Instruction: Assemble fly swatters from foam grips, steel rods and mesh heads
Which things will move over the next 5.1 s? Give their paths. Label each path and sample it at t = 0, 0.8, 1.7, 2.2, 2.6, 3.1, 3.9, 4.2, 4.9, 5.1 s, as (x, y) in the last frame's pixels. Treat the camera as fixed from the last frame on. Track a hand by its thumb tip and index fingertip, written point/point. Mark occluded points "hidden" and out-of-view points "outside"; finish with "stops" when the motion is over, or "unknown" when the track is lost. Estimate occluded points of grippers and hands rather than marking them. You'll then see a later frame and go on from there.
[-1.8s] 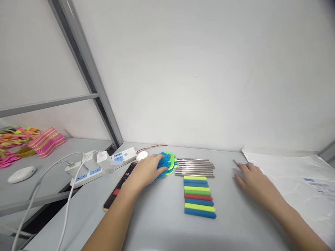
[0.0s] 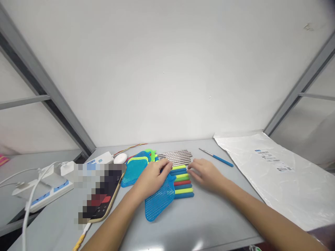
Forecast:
steel rod with blue foam grip: (216, 158) (216, 158) (205, 158) (195, 176) (194, 178) (194, 179) (194, 180) (193, 180) (193, 183) (194, 183)
blue mesh swatter head: (160, 197) (149, 209) (153, 203) (154, 203) (155, 204) (154, 205) (152, 206) (150, 207) (159, 213) (165, 215)
left hand: (173, 164)/(169, 174) (171, 184)/(163, 194) (176, 189)/(167, 186) (175, 189)/(165, 189) (176, 191)/(167, 191) (175, 191)/(165, 190) (175, 192)/(162, 192) (175, 193)/(164, 193) (184, 197)/(172, 197) (190, 201)/(181, 197)
right hand: (190, 171)/(190, 171) (181, 204)/(183, 193) (202, 156)/(201, 158) (188, 179)/(192, 180) (187, 184)/(194, 183) (187, 185)/(194, 184) (186, 186)/(191, 185) (187, 186)/(191, 184) (184, 192)/(184, 188) (184, 195)/(182, 192)

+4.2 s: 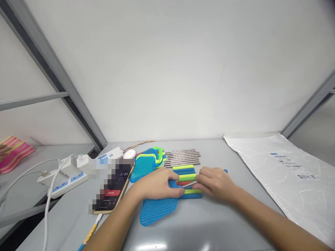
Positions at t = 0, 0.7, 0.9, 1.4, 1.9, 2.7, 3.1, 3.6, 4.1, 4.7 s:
steel rod with blue foam grip: (203, 180) (203, 183) (204, 184) (207, 177) (205, 179) (208, 184) (209, 173) (213, 167) stops
blue mesh swatter head: (159, 204) (168, 211) (175, 215) (161, 205) (162, 205) (160, 215) (167, 185) (173, 169) stops
left hand: (183, 192)/(172, 191) (193, 197)/(180, 196) (199, 202)/(190, 197) (185, 191)/(174, 191) (186, 191)/(175, 191) (189, 198)/(174, 200) (179, 164)/(176, 157) (175, 156)/(180, 158) (178, 155)/(180, 156) (176, 154)/(178, 156)
right hand: (196, 185)/(199, 184) (192, 192)/(192, 188) (192, 195)/(190, 191) (199, 183)/(203, 181) (197, 186)/(202, 184) (194, 194)/(198, 191) (198, 178)/(201, 176) (203, 170)/(205, 168) (203, 169)/(205, 169) (200, 170)/(203, 170)

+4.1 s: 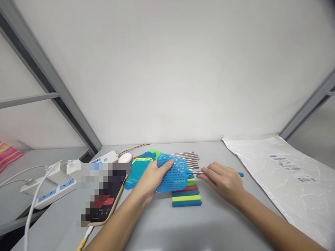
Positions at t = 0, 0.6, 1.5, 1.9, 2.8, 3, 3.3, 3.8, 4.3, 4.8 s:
steel rod with blue foam grip: (215, 174) (214, 174) (205, 167) (223, 155) (213, 172) (215, 174) (222, 196) (233, 186) (227, 185) (226, 185)
blue mesh swatter head: (171, 173) (171, 173) (163, 167) (194, 137) (176, 150) (179, 154) (185, 160) (209, 145) (210, 151) (210, 152)
left hand: (176, 160)/(178, 161) (174, 159)/(177, 161) (168, 155)/(168, 157) (159, 150)/(164, 154) (165, 153)/(159, 154) (169, 155)/(169, 159) (175, 159)/(175, 157) (180, 165)/(179, 162) (176, 169)/(176, 173) (163, 162)/(162, 165)
right hand: (202, 175)/(205, 174) (200, 175)/(203, 175) (206, 171)/(208, 171) (223, 155)/(224, 160) (210, 173)/(211, 176) (213, 174)/(217, 180) (215, 189)/(226, 192) (222, 172)/(232, 182) (219, 169)/(227, 177) (212, 163)/(220, 172)

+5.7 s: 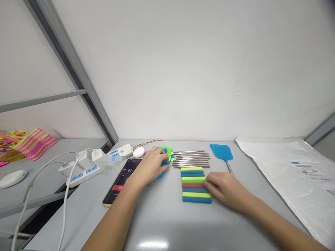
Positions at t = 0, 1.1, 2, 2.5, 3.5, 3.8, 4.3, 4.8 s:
steel rod with blue foam grip: (233, 178) (239, 180) (227, 170) (217, 152) (203, 157) (206, 157) (194, 158) (194, 152)
blue mesh swatter head: (221, 152) (221, 144) (189, 158) (156, 138) (133, 141) (135, 140) (116, 146) (113, 137)
blue mesh swatter head: (157, 167) (161, 205) (166, 196) stops
left hand: (170, 166)/(169, 165) (182, 193)/(181, 190) (187, 154)/(188, 154) (158, 138)/(160, 138) (170, 143)/(163, 155) (161, 138)/(157, 151) (184, 149)/(175, 161) (163, 139)/(157, 151)
right hand: (207, 182)/(213, 190) (230, 162)/(235, 168) (217, 170)/(215, 170) (229, 158)/(228, 159) (220, 163)/(226, 169) (221, 163)/(229, 170) (218, 165)/(225, 169) (227, 160)/(235, 165)

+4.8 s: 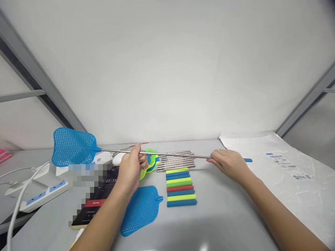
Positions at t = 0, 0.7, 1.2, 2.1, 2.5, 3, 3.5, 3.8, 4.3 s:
steel rod with blue foam grip: (175, 155) (153, 151) (133, 154) (137, 162) (153, 152) (163, 162) (181, 152) (182, 153) (195, 158)
blue mesh swatter head: (75, 147) (22, 143) (7, 148) (22, 155) (22, 142) (55, 153) (90, 140) (95, 142) (133, 147)
left hand: (143, 144)/(136, 158) (135, 142)/(128, 157) (146, 145)/(140, 162) (168, 154)/(166, 169) (138, 143)/(136, 160) (159, 151)/(156, 170) (114, 141)/(128, 151) (133, 144)/(145, 146) (145, 150)/(161, 146)
right hand: (210, 159)/(218, 163) (214, 156)/(222, 160) (208, 160)/(215, 163) (201, 164)/(207, 170) (214, 157)/(222, 162) (207, 161)/(215, 166) (215, 154)/(225, 161) (216, 154)/(224, 162) (211, 158)/(220, 164)

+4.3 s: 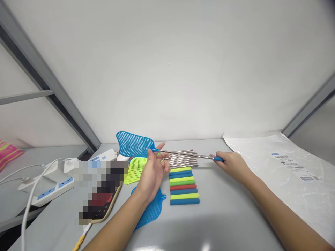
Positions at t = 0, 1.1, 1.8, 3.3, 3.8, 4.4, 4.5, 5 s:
steel rod with blue foam grip: (198, 156) (207, 163) (226, 151) (217, 160) (217, 160) (217, 160) (217, 160) hidden
blue mesh swatter head: (136, 145) (165, 159) (197, 132) (208, 145) stops
bare steel rod: hidden hidden hidden hidden (176, 153) (176, 151) (177, 149) (201, 163)
left hand: (148, 148)/(164, 144) (166, 153)/(168, 153) (155, 147)/(158, 149) (164, 169)/(164, 169) (163, 161)/(163, 161) (171, 150)/(170, 151) (171, 149)/(171, 150) (189, 162)/(189, 162)
right hand: (213, 156)/(223, 163) (210, 162)/(216, 167) (224, 152)/(228, 158) (204, 169)/(209, 172) (200, 173)/(205, 177) (202, 171)/(206, 175) (202, 170)/(206, 174) (204, 166)/(208, 153)

